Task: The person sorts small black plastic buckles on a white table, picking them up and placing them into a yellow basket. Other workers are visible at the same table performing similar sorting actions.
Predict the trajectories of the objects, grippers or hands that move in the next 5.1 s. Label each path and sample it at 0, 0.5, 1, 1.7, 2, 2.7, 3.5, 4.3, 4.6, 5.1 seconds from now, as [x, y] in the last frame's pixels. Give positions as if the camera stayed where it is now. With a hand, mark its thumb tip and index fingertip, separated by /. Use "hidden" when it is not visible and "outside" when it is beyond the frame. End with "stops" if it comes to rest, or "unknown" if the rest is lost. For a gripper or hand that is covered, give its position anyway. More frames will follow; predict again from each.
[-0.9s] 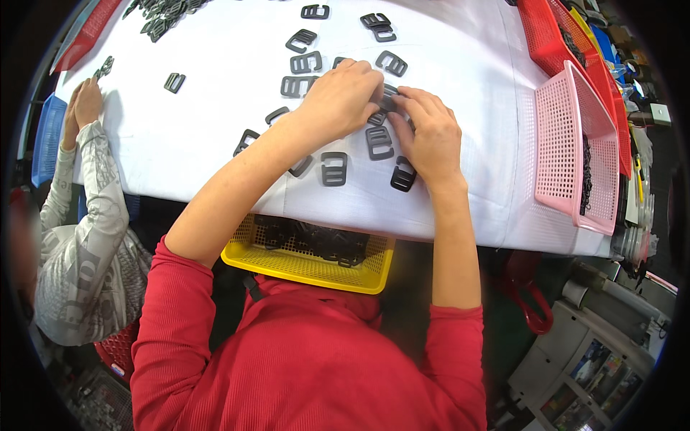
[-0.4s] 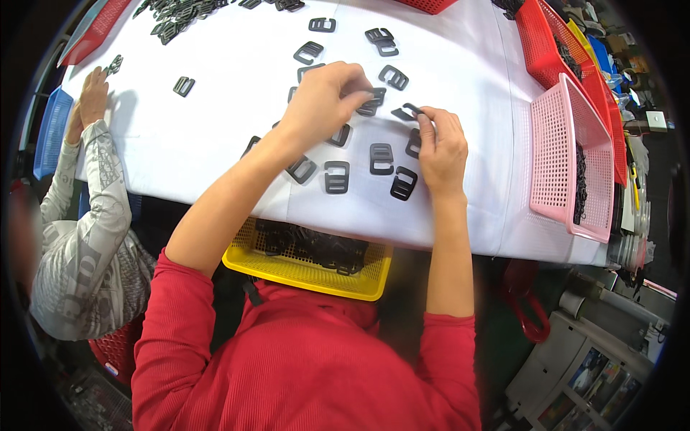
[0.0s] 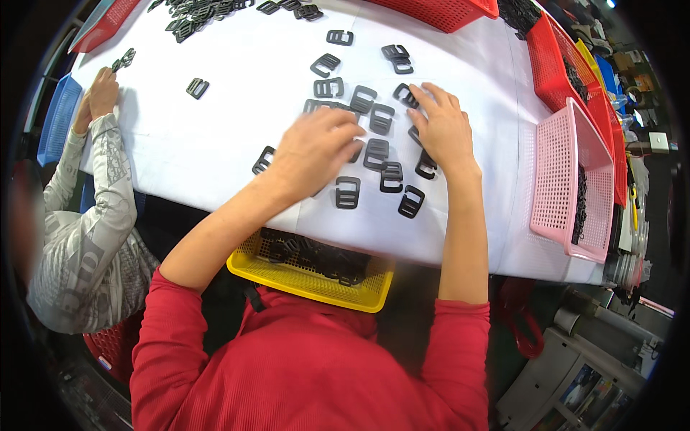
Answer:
black plastic buckle: [264, 162] [218, 96] [245, 115] stops
black plastic buckle: [318, 108] [318, 108] [328, 113] [296, 114] stops
black plastic buckle: [300, 176] [300, 176] [300, 176] [286, 164] [275, 183] [275, 183] [316, 204] hidden hidden hidden
black plastic buckle: [347, 193] [347, 193] [347, 193] [319, 185] [307, 198] [307, 198] [341, 206] hidden hidden hidden
black plastic buckle: [411, 201] [411, 201] [411, 201] [371, 201] [356, 200] [322, 166] [329, 174] hidden hidden hidden
black plastic buckle: [354, 151] [354, 151] [354, 151] [354, 151] [354, 151] [354, 151] [298, 160] hidden hidden hidden
black plastic buckle: [376, 154] [376, 154] [376, 154] [376, 154] [376, 154] [376, 154] [376, 154] [347, 182] [334, 194] [334, 195]
black plastic buckle: hidden [404, 203] [404, 203] [404, 203] [404, 203] [404, 203] [404, 203] [387, 221] stops
black plastic buckle: hidden hidden hidden [425, 166] [425, 166] [425, 166] [425, 166] [425, 166] [411, 149] [389, 124]
left hand: [350, 145]/[355, 134] [224, 101]/[223, 83] [318, 125]/[334, 107] [269, 185]/[278, 164] [261, 178]/[269, 161] [242, 181]/[253, 163] [319, 218]/[349, 189] [362, 191]/[383, 160] [349, 168]/[364, 147] [364, 119]/[374, 99]
right hand: [416, 109]/[418, 95] [353, 112]/[354, 96] [366, 117]/[370, 112] [326, 198]/[322, 178] [351, 206]/[349, 188] [316, 172]/[313, 147] [449, 204]/[443, 188] [389, 205]/[393, 184] [381, 175]/[384, 158] [390, 129]/[391, 120]

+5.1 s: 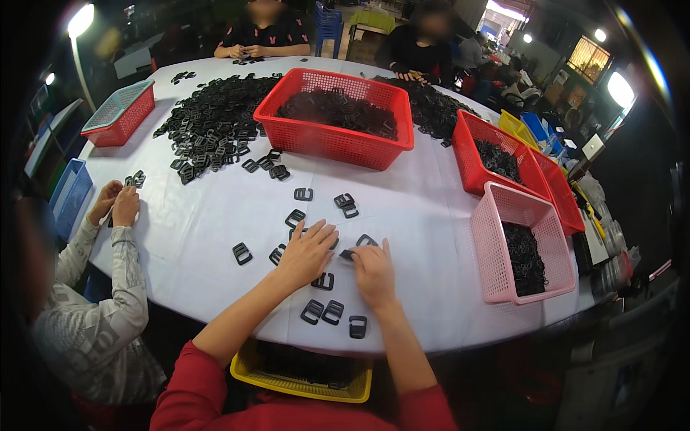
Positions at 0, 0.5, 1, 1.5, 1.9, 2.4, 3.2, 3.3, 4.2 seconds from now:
black plastic buckle: [348, 255] [345, 274] stops
left hand: [330, 254]/[335, 237] [331, 257]/[339, 239] [337, 257]/[338, 252] [334, 257]/[334, 252] [333, 256]/[333, 251] [332, 259]/[333, 253] stops
right hand: [350, 259]/[350, 251] [355, 261]/[354, 257] [379, 251]/[377, 248] [385, 247]/[384, 245] [384, 247]/[383, 245] [378, 249]/[377, 246] stops

